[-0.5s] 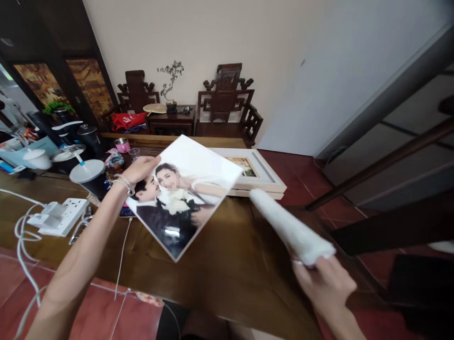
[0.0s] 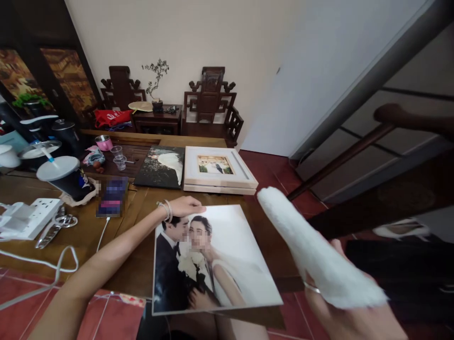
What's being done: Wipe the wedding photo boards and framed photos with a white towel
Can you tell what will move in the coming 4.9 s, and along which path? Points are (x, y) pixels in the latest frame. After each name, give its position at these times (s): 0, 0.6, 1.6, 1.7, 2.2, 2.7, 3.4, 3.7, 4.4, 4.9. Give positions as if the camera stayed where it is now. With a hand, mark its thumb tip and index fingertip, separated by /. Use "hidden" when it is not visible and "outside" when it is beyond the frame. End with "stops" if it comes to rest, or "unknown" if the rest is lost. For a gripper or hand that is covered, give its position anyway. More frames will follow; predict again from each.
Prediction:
white folded towel: (316, 253) (244, 237) (237, 235) (239, 234) (240, 250) (230, 215) (233, 221) (235, 247) (232, 226) (234, 255)
white wedding portrait photo board: (209, 257) (207, 247) (201, 239) stops
left hand: (213, 210)/(194, 213) (204, 208)/(196, 209) (178, 244)/(179, 220) (178, 244)/(179, 219) (177, 237)/(181, 217) (178, 236)/(178, 216) (174, 231)/(176, 214) stops
right hand: (305, 267)/(312, 240) (243, 258)/(239, 268) (235, 255)/(237, 263) (234, 248)/(236, 257) (242, 274)/(235, 287) (234, 235)/(216, 227) (230, 236)/(214, 224) (235, 274)/(215, 262) (225, 242)/(212, 230) (234, 281)/(213, 268)

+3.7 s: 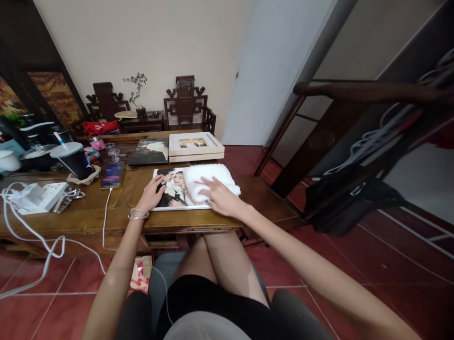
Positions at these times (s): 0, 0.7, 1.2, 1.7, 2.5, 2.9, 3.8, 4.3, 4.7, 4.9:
white folded towel: (209, 182) (207, 173) (208, 186) (211, 190) (204, 192) (198, 174) (203, 171) (208, 190) (214, 170) (215, 186)
right hand: (212, 200)/(198, 198) (204, 185)/(194, 181) (210, 202)/(197, 200) (211, 209)/(198, 207) (210, 213)/(195, 212) (208, 187)/(196, 190) (208, 181)/(195, 184) (214, 207)/(198, 208) (217, 185)/(204, 184) (220, 204)/(207, 207)

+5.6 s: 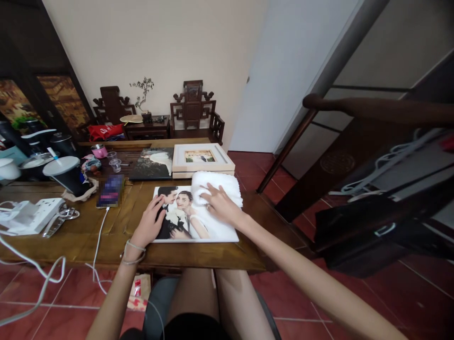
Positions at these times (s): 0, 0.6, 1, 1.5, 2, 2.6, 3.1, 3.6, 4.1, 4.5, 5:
white folded towel: (216, 190) (209, 196) (210, 218) (225, 215) (216, 198) (210, 195) (199, 199) (193, 218) (195, 203) (175, 188) (223, 216)
right hand: (213, 205)/(199, 198) (207, 213)/(192, 208) (215, 240)/(197, 237) (233, 235)/(211, 231) (224, 222)/(209, 222) (203, 217)/(193, 213) (196, 221)/(185, 216) (191, 245)/(174, 236) (190, 217)/(179, 212) (172, 196)/(165, 199) (232, 240)/(218, 243)

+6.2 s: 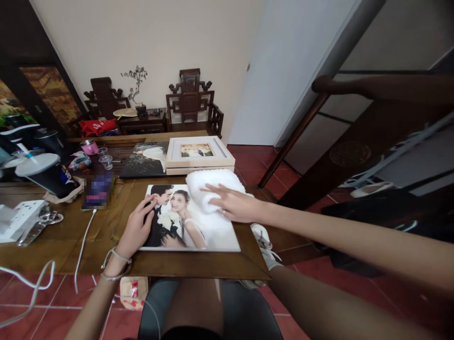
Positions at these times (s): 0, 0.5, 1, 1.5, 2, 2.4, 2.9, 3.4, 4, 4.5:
white folded towel: (216, 191) (226, 249) (215, 199) (206, 195) (192, 239) (179, 196) (203, 220) (196, 230) (209, 191) (189, 247)
left hand: (155, 210)/(160, 199) (155, 210)/(160, 201) (158, 212)/(161, 200) (156, 210)/(160, 198) (147, 203)/(152, 195) (144, 203)/(148, 191) (160, 212)/(159, 198) (157, 210)/(159, 197) (156, 209)/(159, 196) (150, 205)/(156, 195)
right hand: (219, 210)/(208, 210) (228, 283)/(224, 282) (214, 222)/(201, 219) (203, 214)/(191, 211) (196, 280)/(180, 274) (174, 220)/(161, 214) (222, 244)/(209, 251) (199, 269)/(185, 263) (197, 207)/(188, 203) (180, 294)/(163, 276)

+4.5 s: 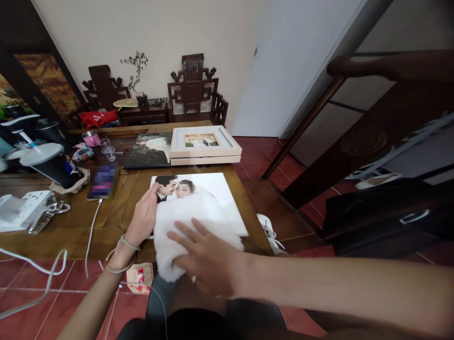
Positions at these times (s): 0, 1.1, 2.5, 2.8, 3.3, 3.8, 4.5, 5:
white folded towel: (195, 234) (219, 176) (214, 227) (207, 177) (204, 227) (182, 185) (198, 190) (190, 225)
left hand: (156, 194)/(161, 184) (170, 204)/(168, 188) (170, 204)/(168, 188) (170, 204)/(168, 188) (167, 204)/(167, 188) (156, 194)/(158, 178) (160, 199)/(159, 182) (151, 198)/(150, 179)
right hand: (187, 277)/(170, 261) (219, 191)/(208, 191) (221, 256)/(208, 261) (204, 192)/(194, 194) (204, 265)/(186, 256) (178, 207)/(165, 204) (202, 212)/(190, 214) (184, 267)/(170, 256)

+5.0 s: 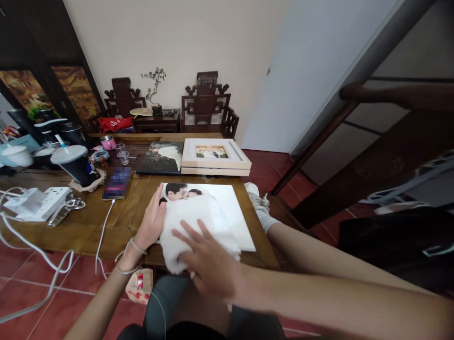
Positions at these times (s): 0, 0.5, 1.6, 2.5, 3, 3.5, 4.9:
white folded towel: (197, 231) (215, 187) (203, 197) (230, 197) (235, 199) (244, 230) (230, 194)
left hand: (163, 201)/(163, 184) (168, 201)/(169, 188) (163, 191)/(172, 186) (178, 205)/(178, 193) (181, 207)/(179, 193) (183, 208)/(178, 193) (182, 210)/(176, 195)
right hand: (190, 272)/(176, 260) (208, 202)/(198, 199) (195, 222)/(182, 217) (225, 220)/(212, 219) (231, 218)/(221, 217) (248, 259)/(237, 265) (219, 205)/(212, 202)

